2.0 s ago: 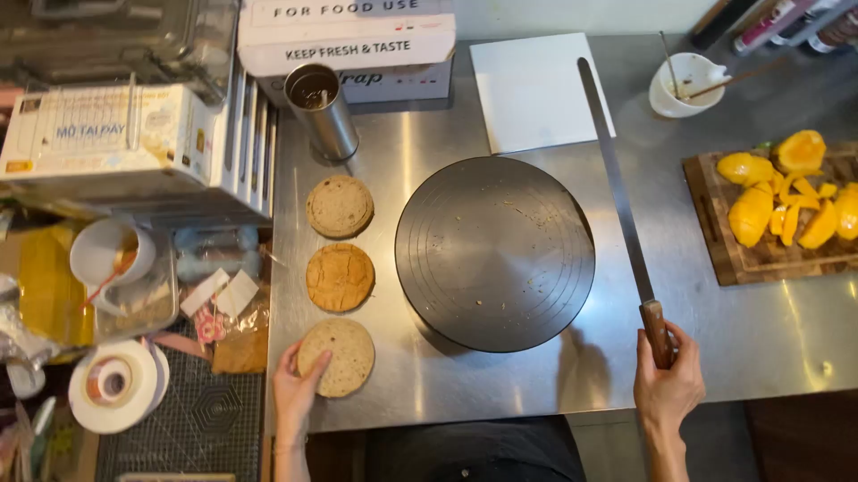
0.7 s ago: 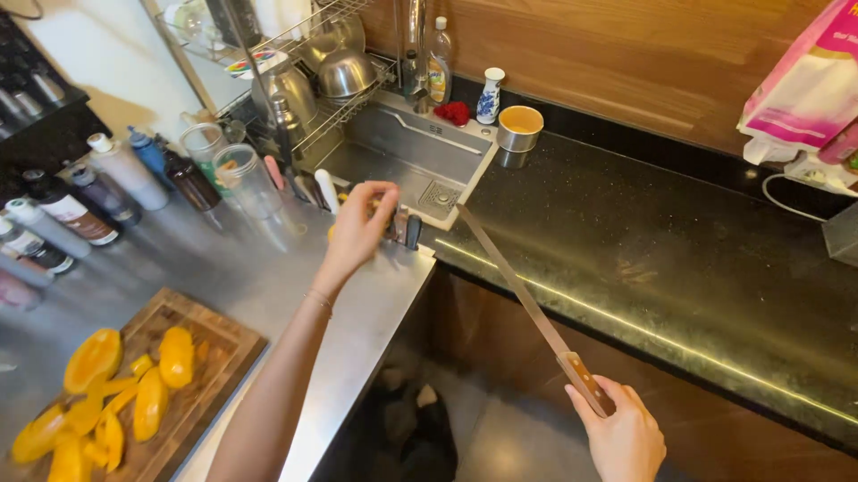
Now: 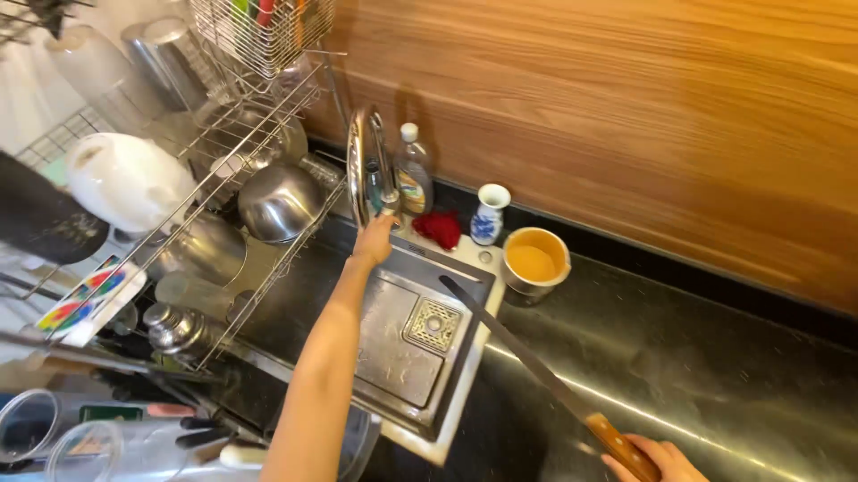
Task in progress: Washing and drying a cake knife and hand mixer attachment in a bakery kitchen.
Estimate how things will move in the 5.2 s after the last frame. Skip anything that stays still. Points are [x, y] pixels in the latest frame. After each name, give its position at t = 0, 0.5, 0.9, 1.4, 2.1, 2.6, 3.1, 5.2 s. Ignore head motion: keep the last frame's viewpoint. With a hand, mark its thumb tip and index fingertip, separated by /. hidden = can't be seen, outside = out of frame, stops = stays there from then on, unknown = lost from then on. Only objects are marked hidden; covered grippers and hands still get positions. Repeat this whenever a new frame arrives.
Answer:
long cake knife with wooden handle: [550, 382] [467, 293] [393, 289] [414, 309] [394, 297] [395, 312] [452, 316] hidden
chrome swivel faucet: [369, 161] [390, 165] stops
left hand: [385, 242]/[395, 219] [408, 309]/[408, 310] [402, 304]/[417, 313] [388, 300]/[391, 301] [393, 309]/[406, 318] [389, 312]/[389, 315] [360, 303]/[366, 308] [219, 390]/[193, 392]
right hand: [606, 452]/[626, 432] [514, 330]/[531, 316] [429, 323]/[435, 308] [469, 345]/[471, 324] [426, 328]/[434, 311] [446, 346]/[451, 328] [501, 357]/[513, 338] unknown

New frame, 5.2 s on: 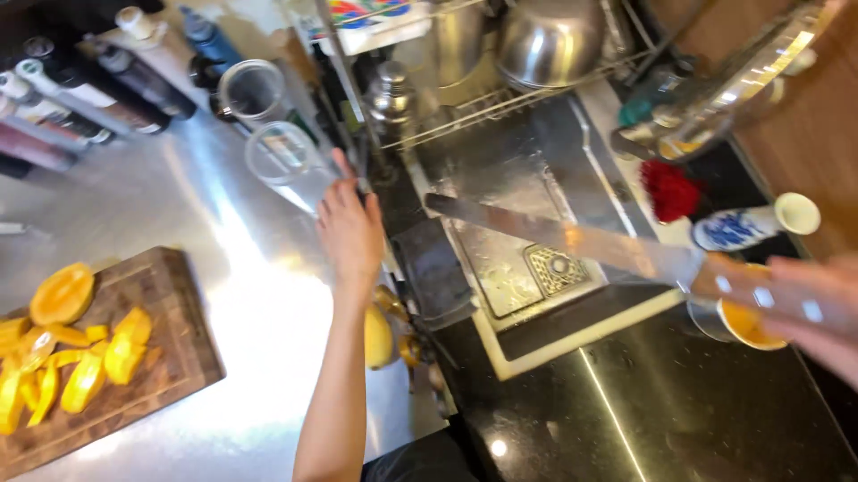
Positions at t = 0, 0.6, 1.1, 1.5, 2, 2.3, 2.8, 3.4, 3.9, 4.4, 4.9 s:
long cake knife with wooden handle: hidden [451, 164] [413, 187] [456, 205] [426, 219] [398, 223] hidden hidden hidden hidden hidden
left hand: [385, 198]/[366, 182] [366, 178]/[351, 169] [347, 192]/[341, 191] [341, 258]/[337, 252] [363, 251]/[358, 241] [360, 251]/[355, 240] [379, 254]/[372, 229] [591, 317]/[588, 298] outside outside outside

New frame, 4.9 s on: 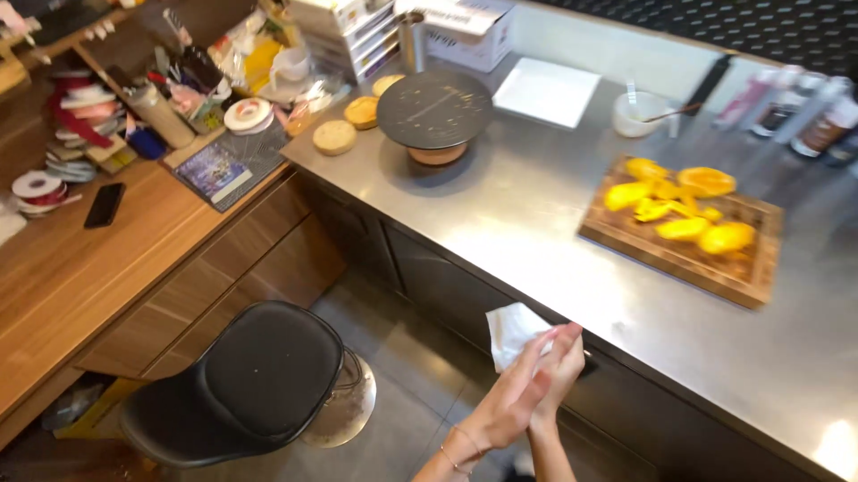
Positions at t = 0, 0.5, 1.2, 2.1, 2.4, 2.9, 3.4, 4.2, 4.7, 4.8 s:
round dark cake turntable: [434, 110] [434, 110] [411, 127] outside outside outside outside outside outside outside
white paper towel: [517, 335] [391, 147] hidden outside outside outside outside outside outside outside
left hand: [543, 372]/[557, 330] [390, 154]/[389, 134] [365, 111]/[385, 128] [461, 480]/outside outside outside outside outside outside outside
right hand: [576, 327]/[549, 342] [420, 151]/[405, 158] [471, 153]/[464, 156] outside outside outside outside outside outside outside

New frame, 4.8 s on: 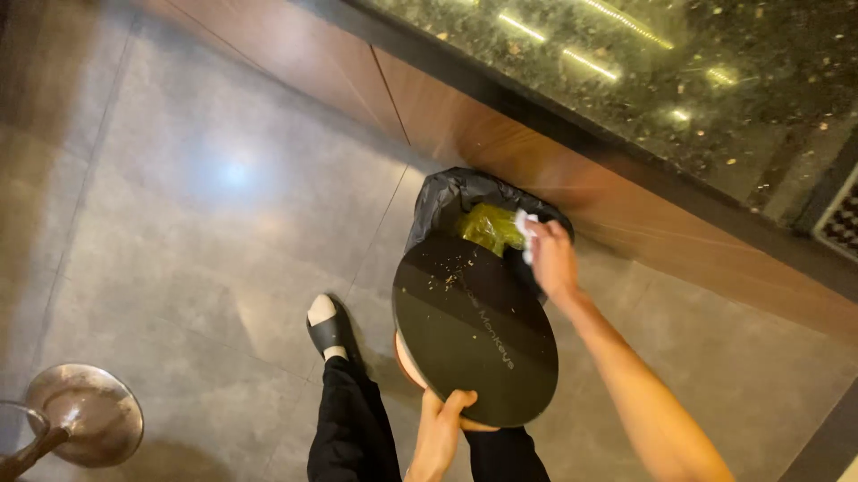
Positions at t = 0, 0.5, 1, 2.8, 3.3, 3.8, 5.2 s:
round dark cake turntable: [475, 331] [490, 341] [477, 335] [380, 413] outside outside hidden
white paper towel: [526, 229] [523, 245] [514, 241] [476, 279] hidden hidden hidden
left hand: [466, 392]/[468, 374] [484, 397]/[486, 381] [469, 390]/[467, 367] unknown
right hand: [527, 236]/[526, 240] [531, 252]/[522, 242] [526, 244]/[519, 238] [443, 289]/[423, 309] unknown

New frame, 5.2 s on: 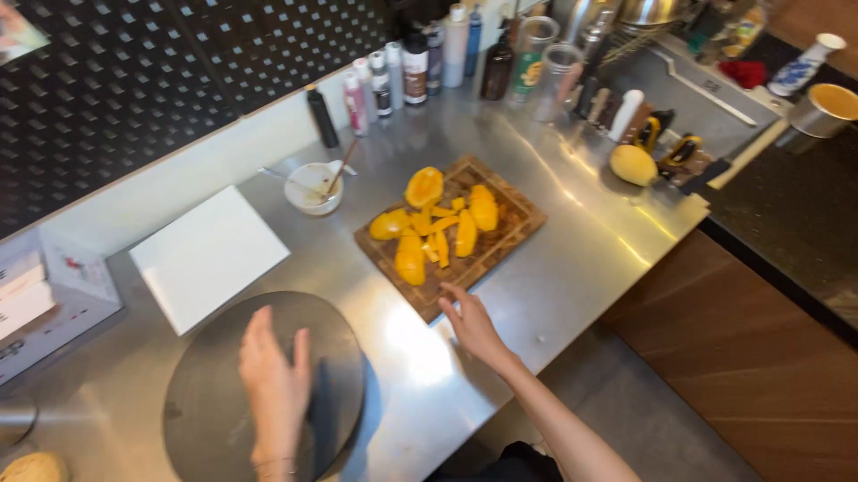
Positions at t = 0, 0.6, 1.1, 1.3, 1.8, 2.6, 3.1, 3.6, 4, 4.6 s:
left hand: [301, 332]/[264, 309] [616, 182]/[611, 148] outside outside outside outside outside outside outside outside
right hand: [440, 304]/[440, 293] [763, 197]/[760, 184] outside outside outside outside outside outside outside outside

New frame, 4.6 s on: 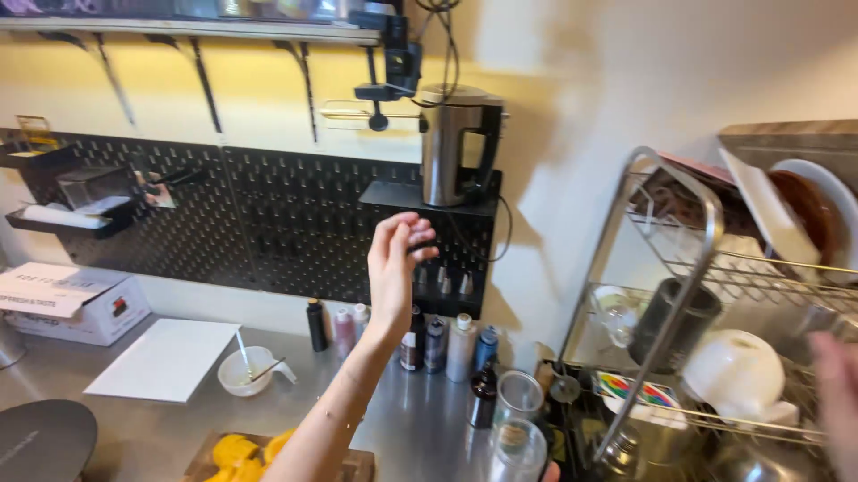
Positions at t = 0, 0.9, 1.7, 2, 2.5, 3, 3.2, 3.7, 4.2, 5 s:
cream-coated metal mixer beater: [355, 115] [352, 116] [159, 191] [290, 302] outside outside outside outside outside outside
steel and black hand mixer: [460, 145] [463, 150] [451, 159] [444, 173] hidden hidden hidden hidden hidden hidden
left hand: [409, 227]/[419, 217] [384, 108]/[397, 112] [212, 218]/[229, 217] [276, 363]/[301, 362] outside outside outside outside outside outside
right hand: [797, 361]/[787, 350] [468, 139]/[501, 121] [437, 128]/[436, 99] [422, 158]/[404, 130] outside outside outside outside outside outside

